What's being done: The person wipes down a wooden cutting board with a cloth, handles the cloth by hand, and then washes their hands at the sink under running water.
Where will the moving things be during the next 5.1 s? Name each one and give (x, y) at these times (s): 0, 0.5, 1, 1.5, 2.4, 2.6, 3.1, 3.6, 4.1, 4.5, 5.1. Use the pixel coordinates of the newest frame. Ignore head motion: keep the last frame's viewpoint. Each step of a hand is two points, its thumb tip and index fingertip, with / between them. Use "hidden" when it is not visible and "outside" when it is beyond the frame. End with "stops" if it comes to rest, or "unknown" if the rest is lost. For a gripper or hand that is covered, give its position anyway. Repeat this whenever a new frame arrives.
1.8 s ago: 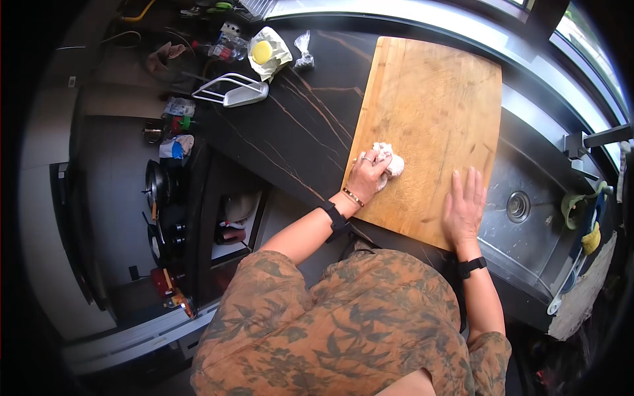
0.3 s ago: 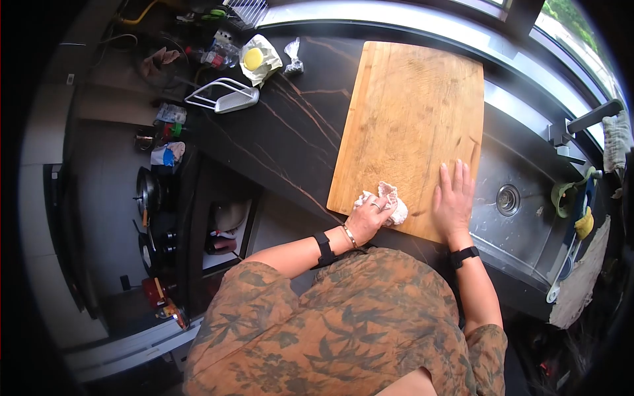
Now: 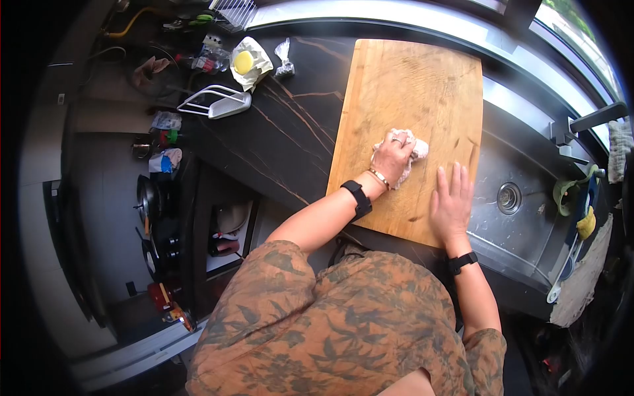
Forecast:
white and pink cloth: (404, 150) (421, 64) (427, 85) (403, 211) (446, 64) (447, 56) (452, 141) (418, 235) (431, 226) (440, 223) (460, 120)
left hand: (408, 151)/(413, 143) (422, 61)/(425, 59) (431, 91)/(433, 88) (402, 225)/(413, 214) (448, 63)/(448, 61) (450, 57)/(450, 53) (453, 156)/(461, 148) (425, 222)/(433, 222) (434, 223)/(447, 206) (361, 170)/(347, 146) (361, 173)/(346, 146)
right hand: (437, 193)/(443, 168) (437, 194)/(442, 167) (438, 194)/(443, 168) (445, 197)/(449, 172) (447, 198)/(449, 170) (447, 197)/(450, 169) (452, 195)/(464, 170) (469, 198)/(477, 180) (433, 229)/(434, 205) (443, 240)/(441, 218) (471, 131)/(464, 114)

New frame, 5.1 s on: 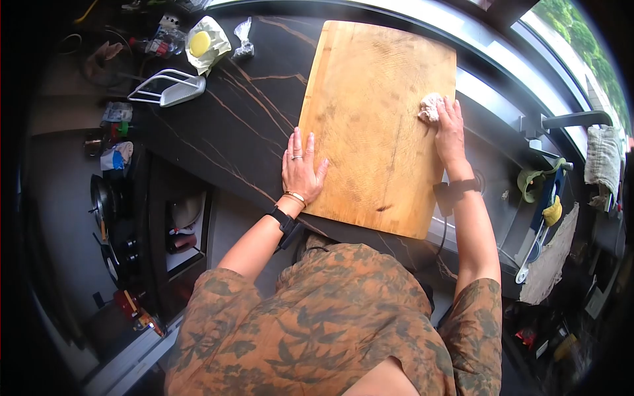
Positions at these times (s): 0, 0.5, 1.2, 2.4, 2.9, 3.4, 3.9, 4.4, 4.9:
white and pink cloth: (431, 109) (432, 123) (516, 240) (437, 73) (434, 97) (412, 215) (418, 90) (430, 47) (383, 172)
right hand: (442, 121)/(436, 103) (441, 140)/(431, 122) (525, 254)/(522, 238) (450, 78)/(441, 67) (441, 107)/(431, 95) (413, 232)/(403, 225) (435, 95)/(422, 88) (442, 52)/(433, 41) (389, 184)/(375, 180)

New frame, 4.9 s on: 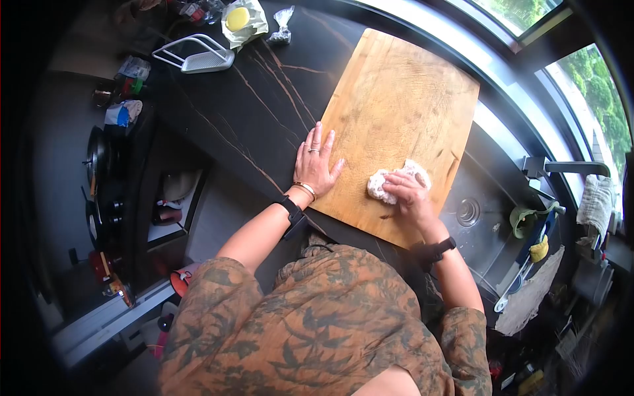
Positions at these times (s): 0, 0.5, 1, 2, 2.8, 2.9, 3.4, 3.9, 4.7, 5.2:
white and pink cloth: (394, 182) (381, 189) (399, 82) (352, 195) (310, 190) (304, 187) (390, 233) (303, 195) (334, 182) (311, 169)
left hand: (340, 161)/(331, 130) (341, 161)/(331, 131) (340, 162)/(330, 129) (321, 151)/(318, 132) (278, 172)/(293, 175) (278, 170)/(289, 172) (298, 179)/(299, 170) (287, 172)/(299, 172) (295, 178)/(300, 170) (304, 186)/(298, 164)
right hand: (397, 194)/(386, 188) (391, 195)/(381, 189) (412, 81)/(401, 75) (357, 212)/(345, 204) (304, 203)/(292, 198) (298, 200)/(286, 194) (395, 246)/(385, 237) (312, 213)/(300, 199) (337, 194)/(328, 183) (319, 195)/(309, 175)

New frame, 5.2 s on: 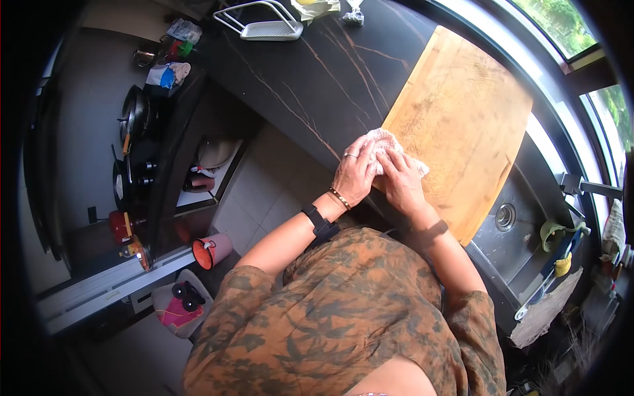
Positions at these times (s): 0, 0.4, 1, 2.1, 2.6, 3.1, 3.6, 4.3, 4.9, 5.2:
white and pink cloth: (383, 148) (418, 167) (447, 61) (409, 177) (472, 104) (493, 55) (495, 112) (486, 181) (526, 91) (530, 97)
left hand: (375, 164)/(372, 141) (411, 190)/(420, 177) (435, 74)/(438, 69) (379, 190)/(393, 181) (444, 112)/(453, 106) (476, 57)/(479, 57) (465, 124)/(473, 118) (448, 178)/(461, 168) (511, 91)/(512, 86) (512, 99)/(513, 94)
right hand: (386, 175)/(381, 155) (478, 179)/(493, 166) (477, 180)/(494, 165) (476, 180)/(492, 166) (475, 180)/(492, 166) (475, 180)/(493, 164) (475, 180)/(493, 166) (477, 182)/(490, 168) (477, 183)/(491, 166) (482, 183)/(500, 170)

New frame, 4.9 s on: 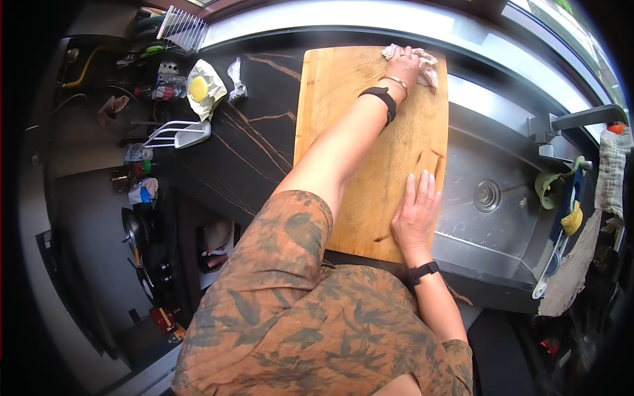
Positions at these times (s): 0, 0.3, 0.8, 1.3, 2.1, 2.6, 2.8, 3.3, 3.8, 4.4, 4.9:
white and pink cloth: (414, 64) (422, 67) (401, 221) (340, 361) stops
left hand: (415, 66)/(415, 59) (421, 75)/(422, 67) (407, 211)/(416, 197) (385, 280)/(396, 270) (406, 328)/(410, 322) (394, 308)/(406, 298) (390, 296)/(399, 289) (389, 288)/(391, 282) (389, 292)/(403, 286) (391, 291)/(399, 283) (381, 286)/(396, 279)
right hand: (407, 200)/(413, 175) (410, 199)/(424, 175) (426, 197)/(434, 180) (393, 285)/(391, 242) (404, 306)/(359, 281) (392, 308)/(391, 257) (392, 288)/(409, 250) (395, 287)/(424, 269) (394, 292)/(424, 250) (395, 286)/(419, 246) (396, 281)/(388, 250)

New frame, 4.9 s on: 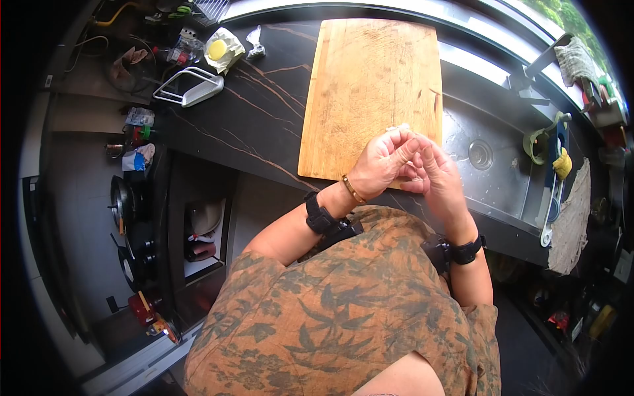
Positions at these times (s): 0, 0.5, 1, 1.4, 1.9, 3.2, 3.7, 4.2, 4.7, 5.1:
white and pink cloth: (402, 131) (402, 131) (402, 131) (402, 131) (402, 131) (402, 131) (402, 131) (410, 154) (415, 149) (420, 150)
left hand: (413, 142)/(424, 145) (418, 146)/(420, 146) (421, 155)/(428, 157) (413, 177)/(418, 170) (411, 196)/(418, 189) (420, 180)/(421, 181) (387, 140)/(396, 136) (397, 146)/(388, 137) (403, 143)/(401, 123) (412, 115)/(412, 109)
right hand: (425, 146)/(409, 134) (423, 146)/(421, 131) (421, 153)/(415, 132) (521, 148)/(454, 115) (514, 149)/(444, 121) (541, 175)/(466, 110) (431, 154)/(436, 130) (444, 156)/(446, 133) (438, 158)/(447, 133) (510, 123)/(517, 113)

